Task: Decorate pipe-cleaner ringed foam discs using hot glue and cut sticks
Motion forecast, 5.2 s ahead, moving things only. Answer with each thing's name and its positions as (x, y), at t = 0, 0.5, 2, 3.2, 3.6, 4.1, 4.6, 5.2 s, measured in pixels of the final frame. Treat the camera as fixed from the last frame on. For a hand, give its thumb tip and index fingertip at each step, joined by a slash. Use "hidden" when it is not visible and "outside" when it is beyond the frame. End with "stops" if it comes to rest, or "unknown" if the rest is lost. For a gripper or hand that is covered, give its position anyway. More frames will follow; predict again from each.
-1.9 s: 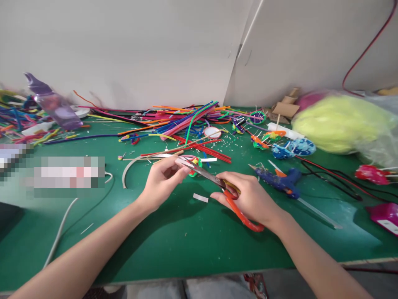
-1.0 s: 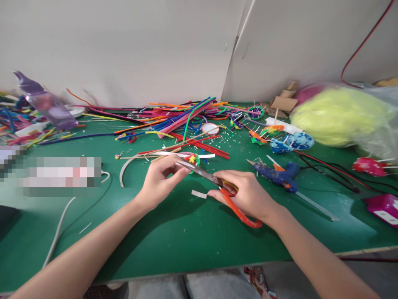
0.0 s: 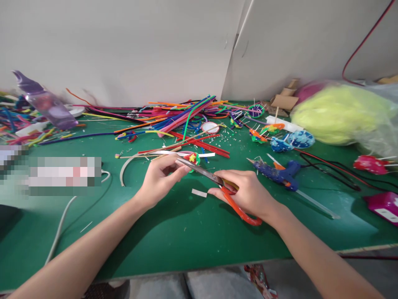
right hand: (209, 192)/(212, 183) (208, 191)/(213, 184) (210, 192)/(215, 183) (208, 193)/(215, 184) (209, 193)/(215, 184) (210, 190)/(217, 178) (209, 193)/(216, 175) (208, 192)/(216, 179)

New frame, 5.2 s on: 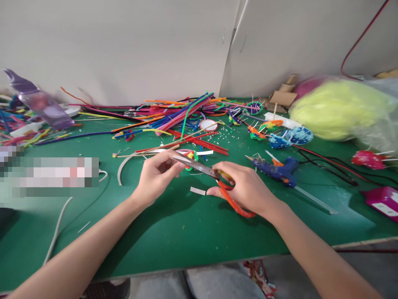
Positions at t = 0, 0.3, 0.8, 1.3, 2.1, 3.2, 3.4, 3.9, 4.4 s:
left hand: (187, 163)/(186, 164) (187, 163)/(185, 164) (187, 162)/(185, 165) (187, 163)/(184, 168) (188, 165)/(186, 167) (190, 165)/(185, 171) (190, 166)/(185, 172) (189, 165)/(184, 172) (183, 161)/(179, 164)

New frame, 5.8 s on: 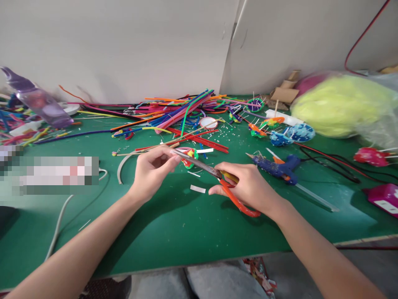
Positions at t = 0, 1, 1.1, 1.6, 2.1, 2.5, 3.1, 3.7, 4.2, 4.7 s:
left hand: (181, 157)/(179, 160) (182, 157)/(178, 162) (182, 157)/(178, 162) (183, 159)/(179, 164) (183, 160)/(180, 164) (183, 159)/(180, 163) (182, 159)/(180, 162) (185, 162)/(183, 166) (186, 162)/(184, 164) (188, 161)/(182, 169)
right hand: (207, 191)/(215, 178) (207, 193)/(214, 178) (207, 192)/(215, 178) (207, 196)/(214, 174) (208, 192)/(215, 176) (208, 192)/(215, 176) (208, 191)/(216, 170) stops

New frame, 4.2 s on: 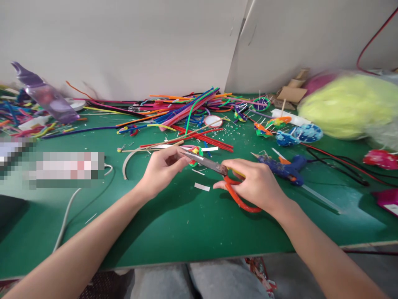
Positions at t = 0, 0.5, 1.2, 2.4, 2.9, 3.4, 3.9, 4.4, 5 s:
orange and yellow handled scissors: (224, 170) (223, 171) (235, 161) (242, 154) (230, 154) (225, 157) (224, 158) (231, 159) (225, 167)
short white strip: (187, 155) (187, 156) (194, 166) hidden hidden hidden hidden hidden hidden
short white strip: (202, 187) (202, 187) (202, 187) (204, 169) (213, 179) (210, 177) (204, 171) (188, 156) (189, 157)
left hand: (192, 159)/(190, 161) (193, 158)/(187, 166) (194, 160)/(189, 168) (199, 170)/(199, 175) (212, 181)/(211, 186) (212, 182)/(208, 187) (210, 176)/(203, 182) (195, 162)/(195, 163) (195, 162)/(197, 161)
right hand: (214, 184)/(220, 166) (214, 183)/(220, 168) (223, 176)/(228, 168) (226, 164)/(231, 158) (212, 178)/(217, 161) (209, 176)/(214, 161) (210, 177)/(213, 161) (219, 179)/(227, 162) (216, 189)/(218, 168)

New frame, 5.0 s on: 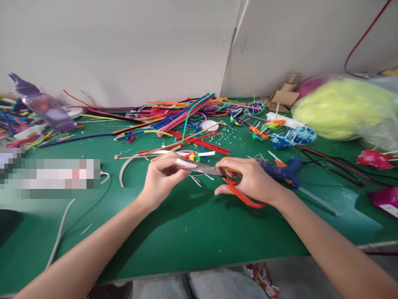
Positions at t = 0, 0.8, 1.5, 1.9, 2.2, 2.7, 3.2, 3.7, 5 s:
left hand: (192, 169)/(194, 167) (192, 166)/(189, 172) (189, 163)/(188, 166) (189, 164)/(188, 167) (189, 164)/(187, 168) (191, 165)/(190, 171) (191, 165)/(189, 170) (191, 163)/(187, 166) (188, 160)/(185, 161)

